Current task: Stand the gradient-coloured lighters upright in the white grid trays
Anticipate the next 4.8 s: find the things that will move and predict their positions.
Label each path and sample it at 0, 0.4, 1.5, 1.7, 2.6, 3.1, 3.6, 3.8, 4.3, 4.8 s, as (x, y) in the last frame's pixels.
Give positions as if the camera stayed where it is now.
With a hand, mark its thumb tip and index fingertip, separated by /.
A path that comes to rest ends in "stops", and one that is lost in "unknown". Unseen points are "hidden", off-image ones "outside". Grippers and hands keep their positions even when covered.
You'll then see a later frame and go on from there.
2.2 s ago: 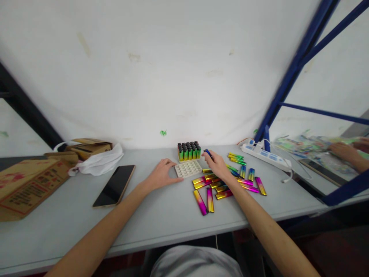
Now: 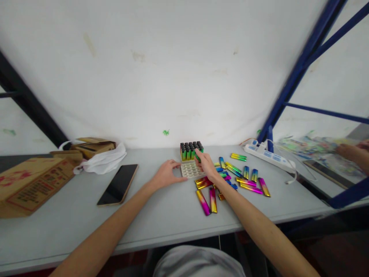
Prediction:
green-gold gradient lighter: (198, 158) (199, 159) (193, 160) (186, 163) (183, 159) stops
green-gold gradient lighter: (238, 158) (238, 158) (238, 158) (238, 158) (238, 158) (237, 157) (225, 148) (208, 149) (196, 156) (196, 160)
right hand: (195, 149)/(198, 161) (199, 153)/(200, 162) (192, 153)/(191, 157) (188, 158)/(189, 156) (234, 153)/(233, 153) (238, 159)/(236, 157) (226, 147)/(224, 147) (207, 142)/(209, 149) (196, 147)/(195, 160) (194, 153)/(198, 164)

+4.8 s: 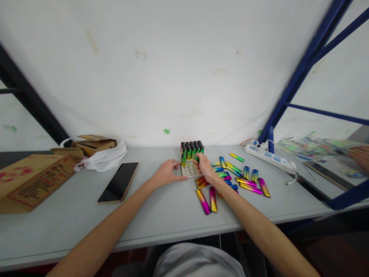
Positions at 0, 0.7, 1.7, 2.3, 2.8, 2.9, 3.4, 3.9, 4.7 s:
green-gold gradient lighter: (197, 159) (190, 159) (188, 157) stops
green-gold gradient lighter: (234, 167) (234, 167) (234, 167) (231, 150) (202, 152) (201, 153) (198, 155) (194, 158) (193, 157)
right hand: (195, 152)/(198, 163) (190, 158)/(191, 154) (233, 161)/(233, 160) (232, 146)/(232, 149) (201, 144)/(202, 153) (199, 149)/(203, 158) (198, 152)/(198, 158) (195, 155)/(196, 157) (233, 149)/(232, 148)

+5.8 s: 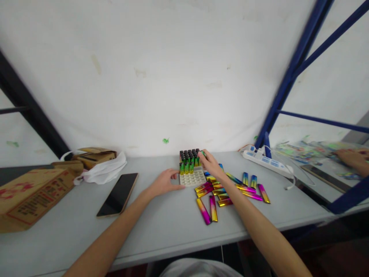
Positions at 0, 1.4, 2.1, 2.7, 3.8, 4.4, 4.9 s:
green-gold gradient lighter: (202, 157) (198, 165) stops
green-gold gradient lighter: hidden hidden hidden hidden (218, 174) (217, 169) (211, 154)
right hand: (199, 152)/(200, 157) (197, 163)/(199, 166) (200, 165)/(200, 165) (245, 169)/(244, 168) (228, 196)/(220, 182) (222, 170)/(220, 167) (212, 147)/(209, 150)

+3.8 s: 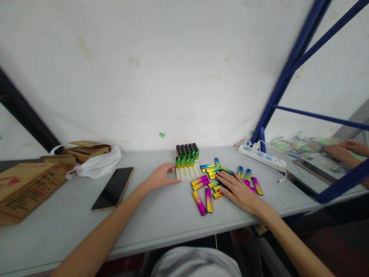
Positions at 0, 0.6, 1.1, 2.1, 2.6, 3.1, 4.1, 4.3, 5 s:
green-gold gradient lighter: (214, 168) (213, 163) (207, 148) (202, 159) (202, 156) (198, 160) (197, 158) stops
right hand: (223, 189)/(216, 176) (218, 165)/(216, 162) (209, 141)/(205, 144) (198, 154)/(201, 163) (198, 154)/(197, 159) (198, 158)/(200, 162) (195, 164)/(197, 163) (206, 156)/(203, 155) (214, 153)/(211, 155)

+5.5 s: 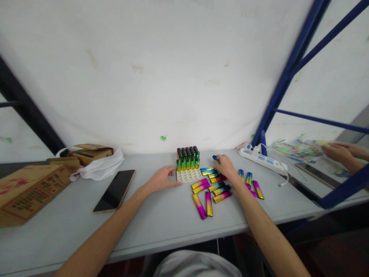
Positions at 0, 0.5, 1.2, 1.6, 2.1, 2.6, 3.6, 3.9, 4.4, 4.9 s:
blue-gold gradient lighter: (217, 160) (206, 157) (203, 163) (204, 164) (193, 167) (183, 169) (181, 167) stops
blue-gold gradient lighter: (208, 169) (208, 169) (208, 169) (208, 169) (208, 169) (208, 169) (209, 165) (211, 155) (195, 163) (198, 167)
right hand: (214, 161)/(214, 158) (201, 153)/(204, 163) (197, 158)/(201, 167) (199, 160)/(202, 168) (190, 164)/(194, 169) (182, 169)/(185, 170) (210, 165)/(210, 163) (210, 157)/(208, 154) (195, 154)/(194, 166) (195, 157)/(197, 170)

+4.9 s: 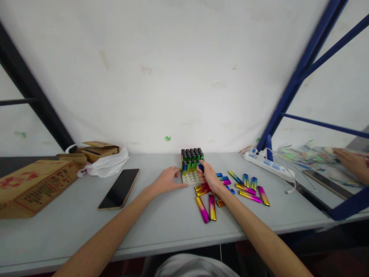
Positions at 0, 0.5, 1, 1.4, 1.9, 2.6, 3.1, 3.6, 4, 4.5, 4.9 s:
blue-gold gradient lighter: (202, 168) (194, 170) (189, 168) stops
blue-gold gradient lighter: (218, 175) (218, 175) (218, 175) (218, 175) (215, 173) (208, 159) (207, 166) (199, 167) (195, 168) stops
right hand: (199, 159)/(201, 172) (189, 170)/(193, 174) (189, 168)/(192, 171) (206, 165)/(207, 167) (216, 174)/(216, 172) (204, 156)/(203, 160) (201, 163)/(204, 171) (196, 165)/(200, 171) (195, 168)/(196, 170) (193, 168)/(196, 170) (210, 159)/(211, 165)

